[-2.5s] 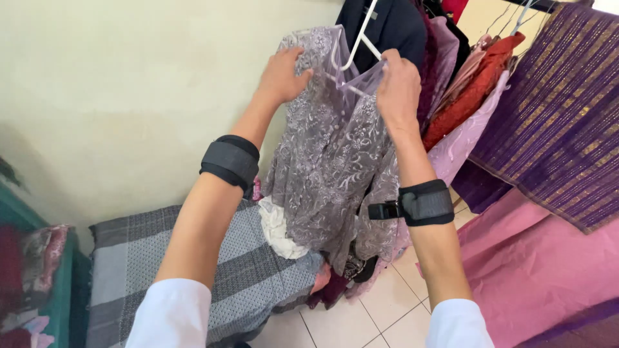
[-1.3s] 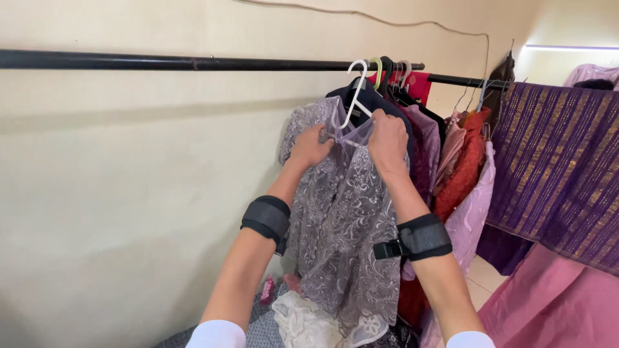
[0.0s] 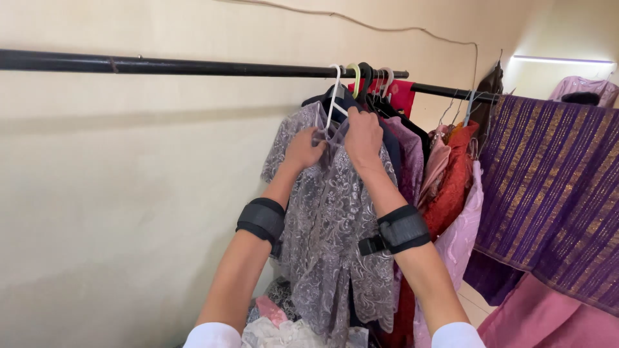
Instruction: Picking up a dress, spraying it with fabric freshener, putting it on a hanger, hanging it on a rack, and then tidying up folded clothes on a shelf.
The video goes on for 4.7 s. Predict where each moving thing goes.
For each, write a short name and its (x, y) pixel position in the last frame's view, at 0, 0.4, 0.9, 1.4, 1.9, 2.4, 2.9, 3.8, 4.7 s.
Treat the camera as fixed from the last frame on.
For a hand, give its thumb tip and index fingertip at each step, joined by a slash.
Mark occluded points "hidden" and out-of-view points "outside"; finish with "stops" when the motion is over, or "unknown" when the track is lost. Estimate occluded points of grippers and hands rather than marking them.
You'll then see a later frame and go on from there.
gray-lilac lace dress: (329, 217) (320, 234) (342, 257) (342, 257) (342, 257) (342, 257) (342, 257) (342, 257) hidden
white plastic hanger: (334, 104) (320, 123) hidden hidden hidden hidden hidden hidden hidden
pink spray bottle: outside outside outside outside (217, 313) outside stops
left hand: (325, 143)/(316, 128) (311, 172)/(300, 156) (261, 195)/(252, 179) (201, 319)/(190, 303) outside outside outside unknown
right hand: (356, 126)/(353, 119) (342, 147)/(338, 139) (266, 199)/(267, 188) (237, 312)/(239, 297) (219, 330)/(230, 314) outside outside unknown

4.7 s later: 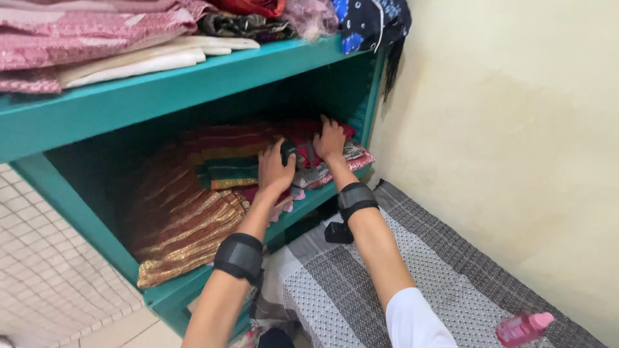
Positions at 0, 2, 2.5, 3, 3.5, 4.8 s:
thin wire hanger: hidden hidden (291, 108) (293, 87) hidden (331, 87)
left hand: (294, 153)/(283, 134) (288, 137)/(277, 123) (280, 130)/(272, 115) (272, 123)/(267, 114) (260, 116)/(256, 104) (260, 112)/(253, 99)
right hand: (317, 131)/(325, 110) (339, 113)/(348, 101) (326, 132)/(329, 114) (317, 115)/(313, 98) (316, 112)/(313, 100) (334, 120)/(333, 109)

